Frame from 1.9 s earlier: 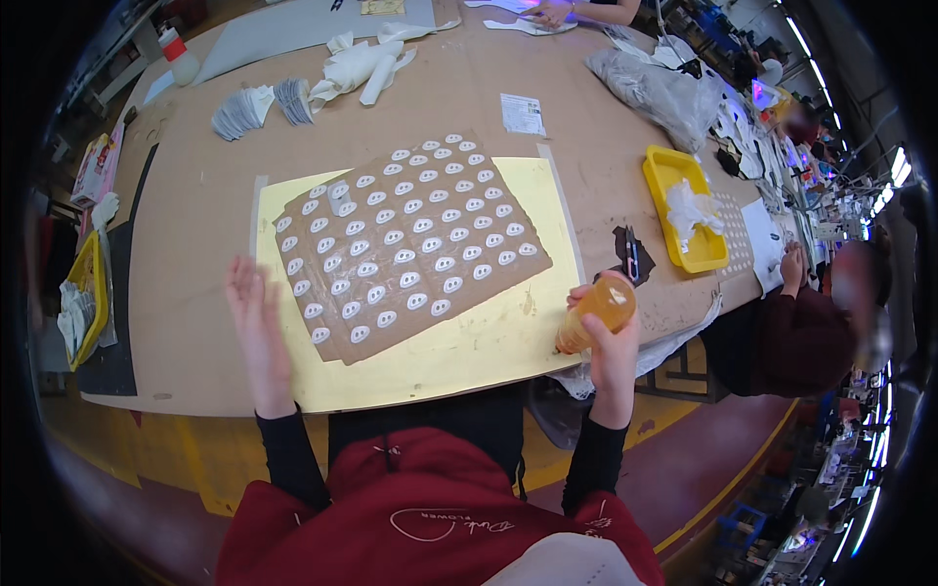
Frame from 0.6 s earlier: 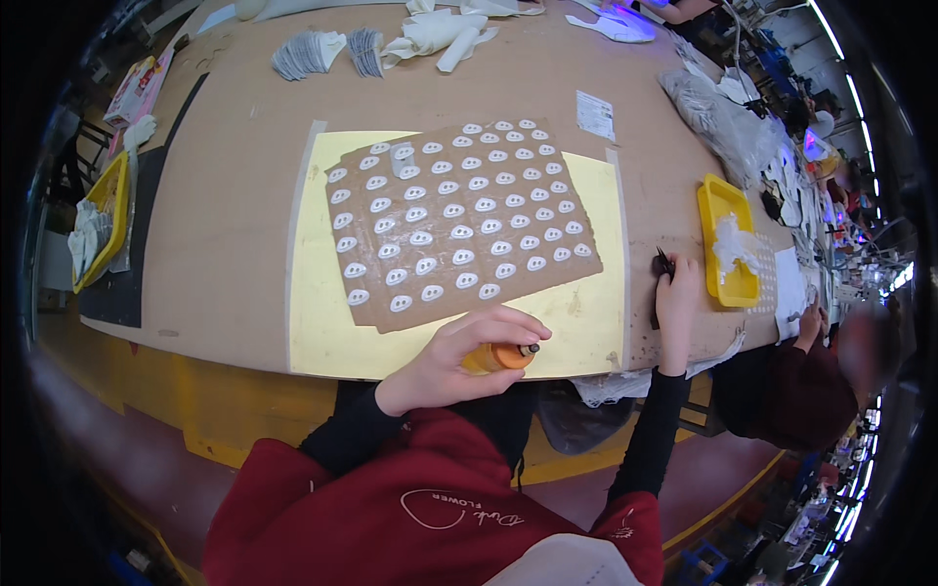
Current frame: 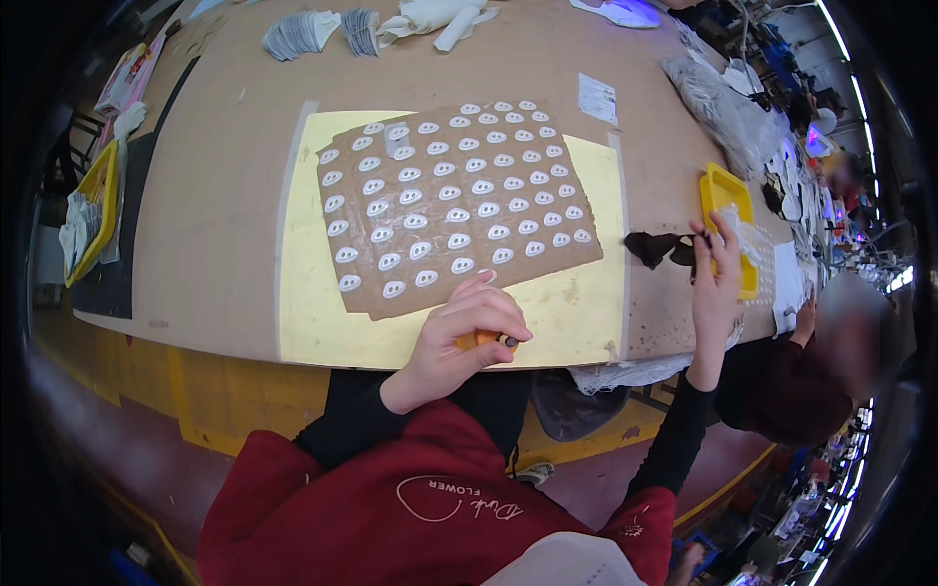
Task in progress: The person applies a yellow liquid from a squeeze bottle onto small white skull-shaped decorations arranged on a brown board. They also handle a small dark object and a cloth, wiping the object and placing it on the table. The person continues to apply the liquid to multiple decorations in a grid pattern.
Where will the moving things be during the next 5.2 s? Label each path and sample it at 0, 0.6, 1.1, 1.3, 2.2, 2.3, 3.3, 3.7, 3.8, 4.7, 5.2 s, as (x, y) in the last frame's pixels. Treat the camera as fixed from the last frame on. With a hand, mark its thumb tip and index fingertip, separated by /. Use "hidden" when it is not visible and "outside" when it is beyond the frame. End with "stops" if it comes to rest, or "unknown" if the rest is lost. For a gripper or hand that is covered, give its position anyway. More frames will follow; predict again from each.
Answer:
squeeze bottle of yellow liquid: (469, 340) (481, 343) (485, 346) (487, 355) hidden hidden hidden hidden hidden hidden hidden
small dark snips: (702, 246) (734, 260) (701, 331) (678, 369) (571, 434) (570, 433) (558, 434) (565, 431) (563, 432) (559, 438) (545, 433)
dark brown cloth: (657, 248) (698, 289) (683, 298) stops
left hand: (514, 365)/(517, 341) (524, 362)/(523, 348) (527, 362)/(530, 348) (530, 370)/(532, 356) (536, 391)/(541, 372) (535, 389)/(541, 373) (542, 383)/(549, 367) (542, 385)/(548, 368) (542, 384)/(547, 367) (540, 389)/(545, 372) (539, 380)/(543, 361)
right hand: (706, 238)/(701, 224) (734, 255)/(731, 252) (755, 250)/(743, 238) (684, 316)/(662, 336) (555, 394)/(533, 425) (554, 393)/(533, 424) (553, 393)/(536, 416) (556, 392)/(538, 420) (556, 390)/(539, 418) (554, 395)/(535, 422) (551, 390)/(534, 414)

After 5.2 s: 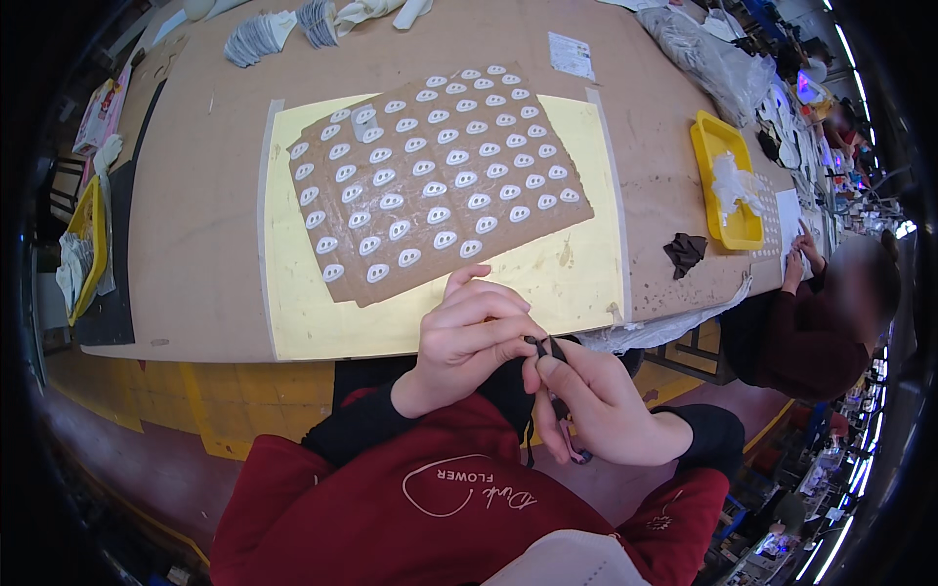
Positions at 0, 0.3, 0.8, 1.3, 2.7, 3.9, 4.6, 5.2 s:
squeeze bottle of yellow liquid: hidden (482, 311) (506, 365) (620, 230) (689, 195) (691, 178) (691, 193) (737, 180)
brown board with white decorations: (435, 180) (435, 180) (435, 180) (433, 175) (420, 191) stops
small dark snips: (560, 403) (640, 269) (667, 219) stops
left hand: (535, 351)/(536, 331) (504, 321)/(502, 298) (493, 268)/(500, 234) (298, 207)/(280, 178) (269, 183)/(304, 165) (288, 174)/(313, 166) stops
right hand: (547, 360)/(531, 388) (624, 280)/(620, 274) (508, 393)/(494, 391) (638, 201)/(609, 193) (655, 193)/(706, 153) (661, 175)/(699, 150) (703, 183)/(716, 163) (747, 169)/(760, 148)

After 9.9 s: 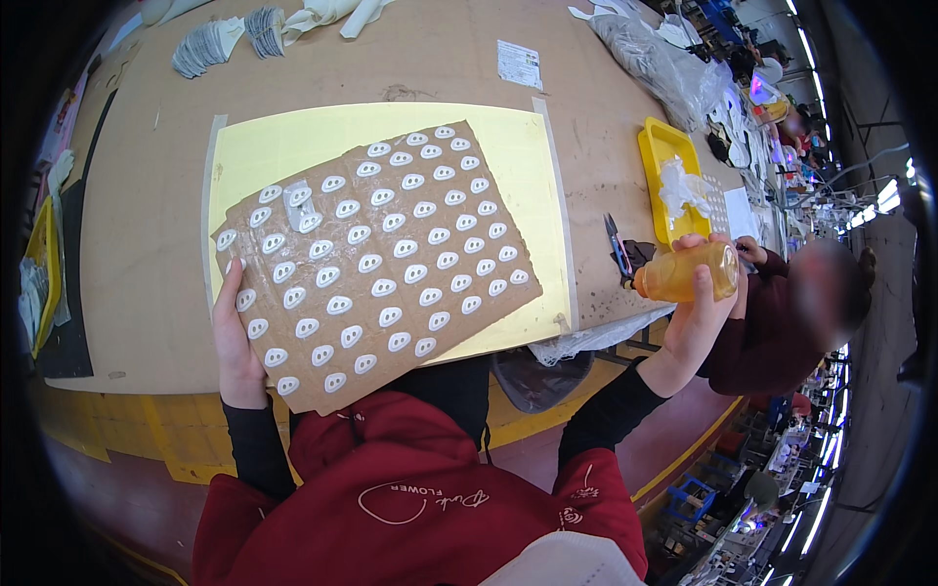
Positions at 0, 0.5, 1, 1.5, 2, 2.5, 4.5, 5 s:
squeeze bottle of yellow liquid: (686, 272) (686, 273) (684, 273) (684, 273) (671, 266) (663, 254) (613, 270) (601, 269)
right hand: (698, 265)/(714, 233) (695, 264)/(713, 234) (696, 265)/(711, 235) (695, 265)/(710, 236) (679, 258)/(699, 231) (643, 247)/(678, 218) (646, 269)/(651, 222) (624, 272)/(625, 224)

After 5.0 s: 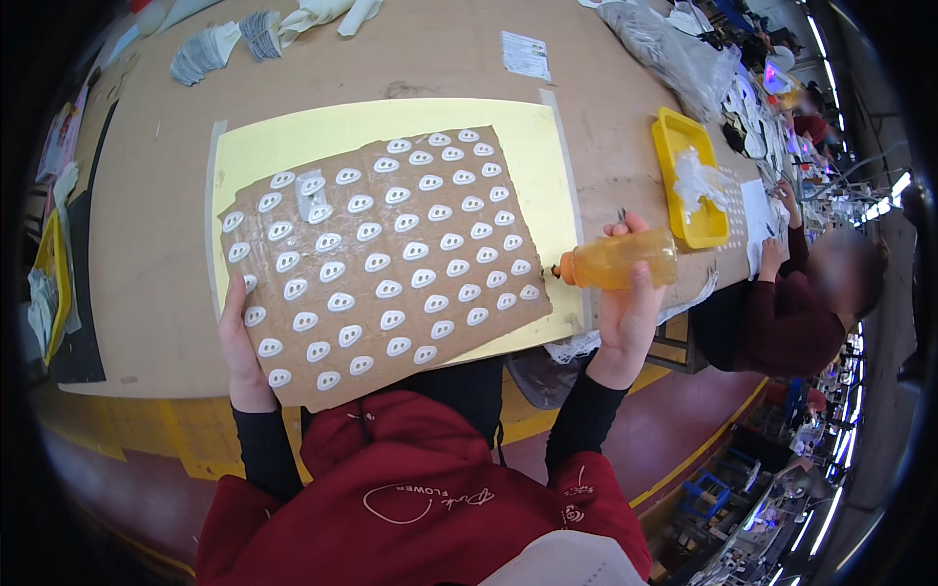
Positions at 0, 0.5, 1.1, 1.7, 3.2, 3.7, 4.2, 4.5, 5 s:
squeeze bottle of yellow liquid: (619, 262) (610, 296) (597, 303) (591, 304) (573, 264) (568, 250) (578, 235) (583, 232) (588, 220)
right hand: (642, 264)/(641, 215) (650, 306)/(625, 270) (621, 310)/(621, 280) (605, 315)/(617, 279) (543, 272)/(581, 229) (536, 259)/(569, 217) (550, 236)/(580, 205) (568, 224)/(588, 201) (594, 200)/(594, 198)

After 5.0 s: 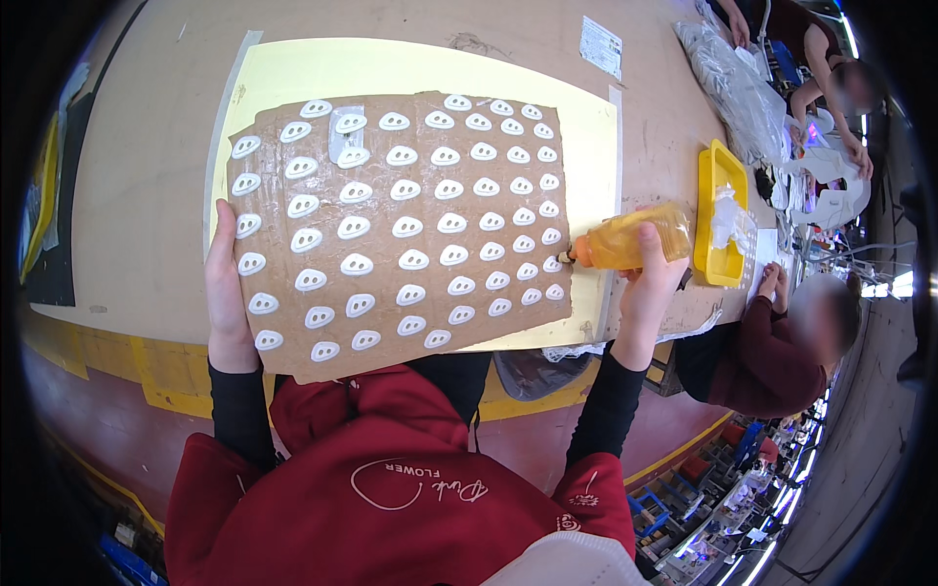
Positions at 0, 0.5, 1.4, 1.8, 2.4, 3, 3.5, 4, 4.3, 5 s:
squeeze bottle of yellow liquid: (633, 239) (639, 261) (646, 282) (666, 309) (632, 306) (634, 305) (666, 325) (622, 303) (625, 298) (618, 295)
left hand: (220, 206)/(263, 183) (220, 209)/(259, 187) (215, 208)/(255, 188) (209, 212)/(250, 189) (209, 211)/(252, 190) (207, 210)/(249, 189) stops
right hand: (646, 219)/(641, 219) (652, 249)/(652, 237) (670, 298)/(674, 253) (715, 318)/(671, 273) (686, 301)/(634, 275) (683, 298)/(638, 276) (712, 347)/(690, 301) (628, 306)/(639, 280) (630, 295)/(637, 272) (607, 294)/(630, 266)

